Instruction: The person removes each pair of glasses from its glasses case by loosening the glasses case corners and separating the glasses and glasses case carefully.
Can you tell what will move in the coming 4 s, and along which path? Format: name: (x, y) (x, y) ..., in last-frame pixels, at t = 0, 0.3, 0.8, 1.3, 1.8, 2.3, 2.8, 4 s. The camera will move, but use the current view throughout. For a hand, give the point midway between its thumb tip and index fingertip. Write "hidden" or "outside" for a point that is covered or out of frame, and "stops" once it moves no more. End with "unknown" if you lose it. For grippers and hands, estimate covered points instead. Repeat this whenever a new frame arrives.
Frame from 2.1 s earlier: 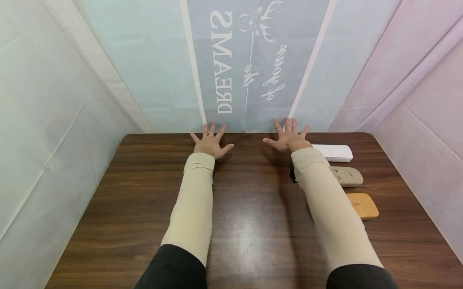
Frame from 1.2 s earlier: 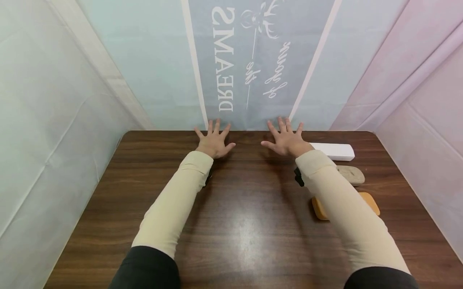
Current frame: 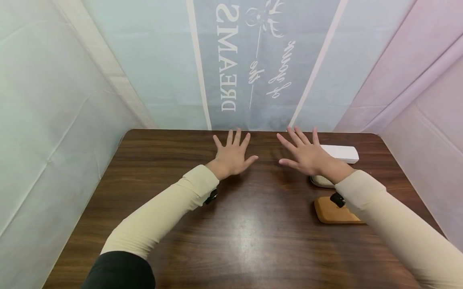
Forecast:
orange glasses case: (340, 212) (340, 212) (340, 212) (340, 212) (340, 212) (340, 212) (348, 205) (346, 206)
left hand: (258, 144) (262, 147) (282, 162) (301, 176) (319, 189) (335, 203) (340, 213) (337, 210)
right hand: (284, 148) (289, 153) (307, 165) (324, 177) (343, 192) (357, 201) (363, 208) (365, 213)

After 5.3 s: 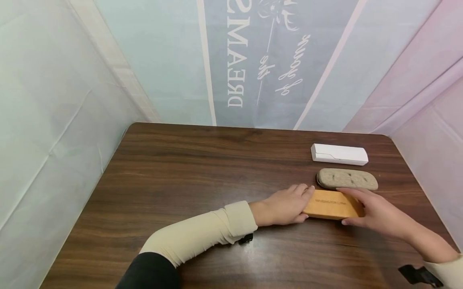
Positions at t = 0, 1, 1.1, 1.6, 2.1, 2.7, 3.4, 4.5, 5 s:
orange glasses case: (333, 204) (299, 196) (296, 195) (282, 191) (270, 186) (259, 185) stops
left hand: (317, 203) (284, 194) (281, 193) (268, 191) (256, 186) (247, 184) stops
right hand: (345, 208) (313, 198) (310, 198) (298, 194) (285, 188) (274, 187) stops

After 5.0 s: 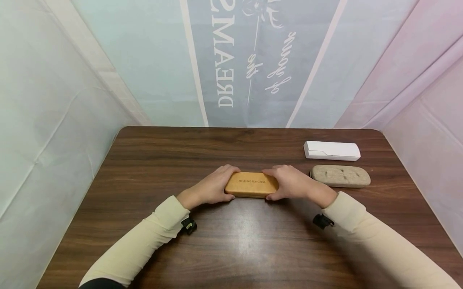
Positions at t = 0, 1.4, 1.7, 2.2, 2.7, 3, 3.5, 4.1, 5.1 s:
right hand: (268, 185) (269, 182) (269, 180) (272, 171) (271, 172) (272, 173) (270, 171) (268, 163) (263, 157)

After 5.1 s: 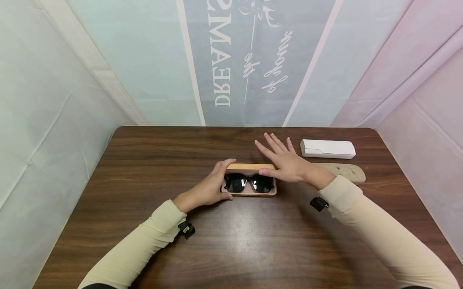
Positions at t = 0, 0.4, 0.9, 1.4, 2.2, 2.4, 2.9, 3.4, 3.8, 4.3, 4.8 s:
right hand: (260, 156) (259, 160) (259, 166) unknown

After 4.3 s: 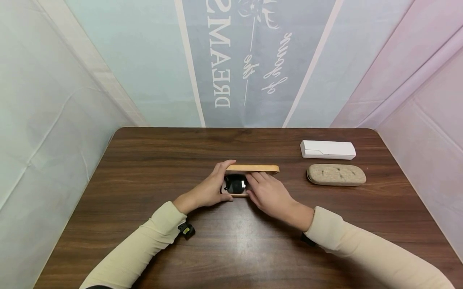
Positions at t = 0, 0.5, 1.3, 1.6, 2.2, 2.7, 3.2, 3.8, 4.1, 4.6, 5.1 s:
black sunglasses: (246, 184) (246, 185) (248, 186) (248, 186) (249, 188) (250, 188) (254, 189) (251, 209) (246, 222) (241, 230) (235, 237)
right hand: (250, 184) (250, 184) (253, 186) (252, 185) (254, 189) (257, 188) (262, 187) (259, 206) (255, 217) (249, 225) (243, 235)

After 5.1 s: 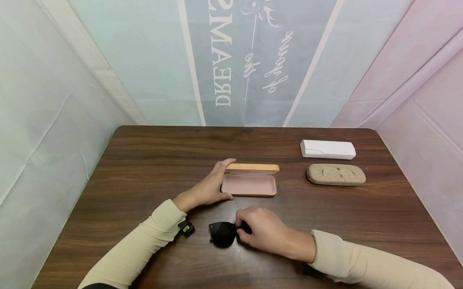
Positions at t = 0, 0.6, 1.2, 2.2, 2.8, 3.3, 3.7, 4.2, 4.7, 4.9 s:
black sunglasses: (236, 233) (232, 241) (230, 243) (225, 247) stops
right hand: (242, 233) (238, 242) (237, 244) (230, 248) (229, 248) (229, 248) (229, 248) (226, 245) (221, 241) (222, 241)

